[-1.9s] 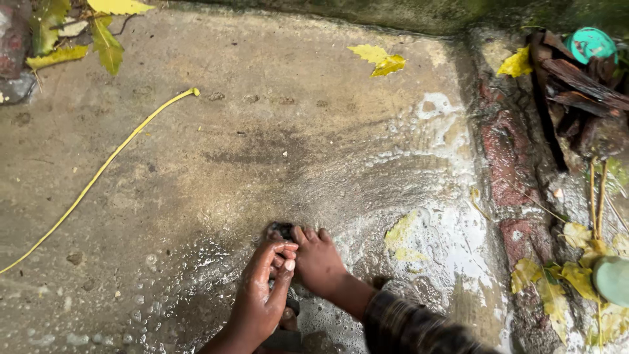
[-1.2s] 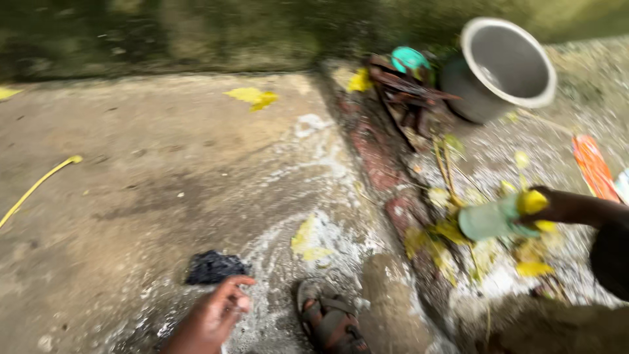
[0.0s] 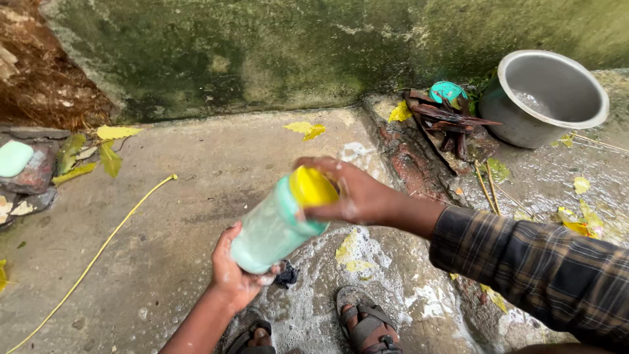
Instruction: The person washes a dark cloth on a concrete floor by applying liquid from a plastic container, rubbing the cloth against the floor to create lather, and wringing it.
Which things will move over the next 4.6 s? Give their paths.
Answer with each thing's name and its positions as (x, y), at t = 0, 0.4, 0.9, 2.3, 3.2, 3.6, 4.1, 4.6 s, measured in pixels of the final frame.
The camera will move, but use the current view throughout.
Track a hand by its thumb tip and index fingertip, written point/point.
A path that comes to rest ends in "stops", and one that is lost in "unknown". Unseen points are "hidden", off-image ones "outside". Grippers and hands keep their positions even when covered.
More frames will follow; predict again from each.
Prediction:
pale green plastic jar: (274, 228) (253, 228) (232, 244) (241, 244) (230, 214) (218, 208) (229, 214) (227, 205)
yellow screw lid: (314, 193) (315, 214) (337, 223) (318, 233) (319, 241) stops
left hand: (239, 223)/(268, 224) (226, 233)/(252, 233) (202, 252)/(245, 254) (208, 295)/(226, 237) (272, 289)/(263, 218) (271, 287)/(267, 219) (260, 283)/(255, 217) (263, 272)/(249, 213)
right hand: (306, 204)/(301, 177) (305, 196)/(306, 198) (346, 245)/(311, 206) (300, 239)/(289, 229) (313, 209)/(294, 207) (334, 219)/(282, 232) (329, 242)/(292, 233) (314, 248)/(293, 236)

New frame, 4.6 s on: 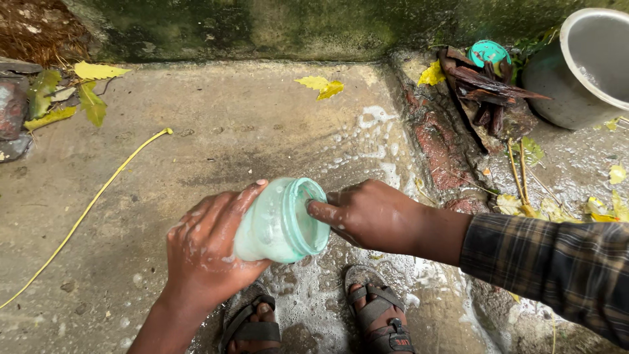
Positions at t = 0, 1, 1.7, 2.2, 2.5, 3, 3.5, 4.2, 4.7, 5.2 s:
pale green plastic jar: (277, 221) (273, 220) (235, 200) (235, 197) (235, 198) (227, 180) (203, 161) (169, 168) (184, 184) (180, 208)
left hand: (277, 249)/(263, 181) (268, 256)/(253, 178) (244, 209)/(229, 165) (246, 205)/(224, 170) (246, 207)/(231, 172) (240, 187)/(218, 160) (224, 167)/(179, 145) (188, 176)/(138, 156) (211, 194)/(150, 174) (201, 217)/(158, 191)
right hand: (335, 223)/(312, 208) (342, 199)/(284, 194) (330, 260)/(291, 194) (314, 280)/(283, 210) (303, 297)/(285, 221) (280, 245)/(257, 216) (263, 148)/(255, 153) (259, 77)/(272, 79) (257, 122)/(248, 113) (240, 194)/(210, 179)

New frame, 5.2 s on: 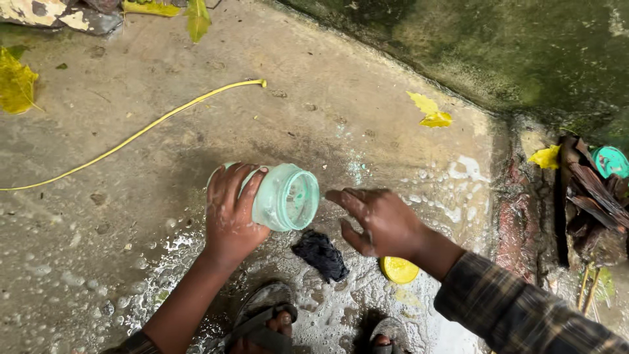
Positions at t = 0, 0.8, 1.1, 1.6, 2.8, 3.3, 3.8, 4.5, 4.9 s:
pale green plastic jar: (273, 196) (236, 182) (239, 188) (245, 176) (283, 192) (302, 200) (312, 218) (313, 212) (314, 205)
yellow screw lid: (400, 266) (400, 266) (400, 266) (400, 266) (391, 259) (332, 180) (332, 220) (340, 214) (339, 203)
left hand: (285, 212)/(263, 171) (250, 191)/(248, 167) (253, 199)/(253, 175) (273, 194)/(239, 156) (306, 217)/(273, 168) (318, 227)/(300, 176) (325, 237)/(319, 184) (321, 239)/(338, 184) (323, 239)/(333, 178)
right hand: (342, 215)/(323, 187) (285, 257)/(285, 213) (278, 268)/(265, 234) (307, 207)/(288, 196) (373, 260)/(401, 221) (325, 183)/(333, 162) (326, 225)/(320, 188) (330, 230)/(326, 194) (331, 212)/(336, 174)

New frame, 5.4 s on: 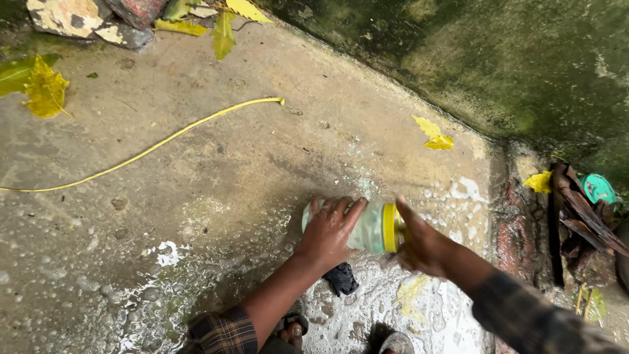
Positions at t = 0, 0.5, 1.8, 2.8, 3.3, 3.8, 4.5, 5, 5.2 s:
dark wet cloth: (341, 278) (341, 278) (418, 329) outside outside outside outside outside outside
pale green plastic jar: (354, 226) (357, 221) (601, 350) outside stops
yellow screw lid: (390, 227) (387, 217) outside outside stops
left hand: (356, 249)/(360, 197) (360, 250)/(362, 193) (354, 314)/(345, 289) (507, 306)/(519, 302) (473, 276)/(477, 263) (484, 320)/(452, 249) outside outside/(430, 347) (477, 353)/(477, 283)
right hand: (403, 202)/(385, 238) (375, 220)/(391, 195) outside (575, 339)/(532, 284) (498, 304)/(492, 295) (494, 271)/(472, 267) (463, 344)/(462, 333) (535, 292)/(508, 300) (520, 308)/(509, 312)

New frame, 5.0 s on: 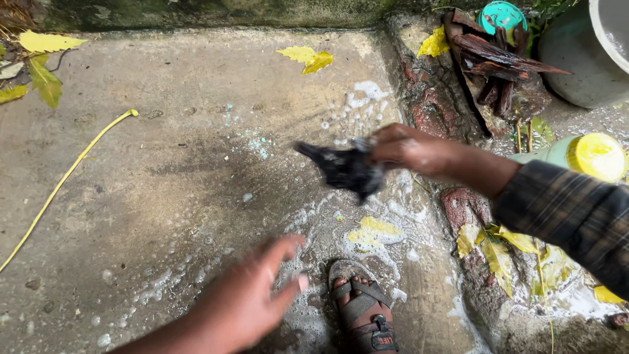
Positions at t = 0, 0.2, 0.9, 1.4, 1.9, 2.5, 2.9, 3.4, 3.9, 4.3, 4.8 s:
dark wet cloth: (346, 168) (294, 193) (292, 209) (259, 177) (264, 181) (230, 207) (285, 176) (253, 187) (282, 97) (235, 195) (303, 94)
left hand: (298, 288)/(298, 252) (298, 240)/(275, 182) (280, 239)/(276, 218) (169, 176)/(173, 168) (264, 226)/(241, 156) (243, 168)/(252, 175) (263, 163)/(253, 143) (236, 222)/(229, 209) (232, 210)/(234, 205) (225, 188)/(221, 179) (226, 189)/(217, 175)
right hand: (376, 157)/(373, 175) (326, 183)/(326, 190) (295, 247)/(283, 200) (345, 143)/(345, 138) (284, 119)/(261, 109) (349, 139)/(343, 118) (297, 193)/(288, 167) (242, 227)/(221, 206) (290, 108)/(283, 87) (260, 216)/(238, 199) (293, 116)/(291, 97)

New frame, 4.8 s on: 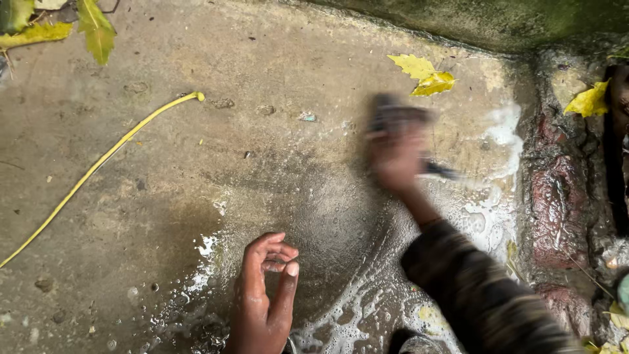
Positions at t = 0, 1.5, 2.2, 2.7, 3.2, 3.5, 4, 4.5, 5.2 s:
dark wet cloth: (396, 123) (351, 108) (412, 81) (381, 169) (324, 278) (425, 126) (314, 215) (280, 120) (311, 111)
left hand: (292, 264)/(282, 236) (290, 249)/(292, 237) (288, 243)/(293, 236) (293, 246)/(299, 242) (297, 255)/(303, 250) (293, 258)/(299, 251) (302, 257)/(307, 251) (288, 257)/(294, 247) (298, 262)/(304, 253)
right hand: (374, 145)/(380, 123) (338, 152)/(344, 127) (388, 104)/(397, 85) (401, 186)/(395, 173) (339, 290)/(329, 280) (422, 146)/(424, 128) (341, 240)/(332, 234) (277, 185)/(274, 151) (300, 152)/(297, 128)

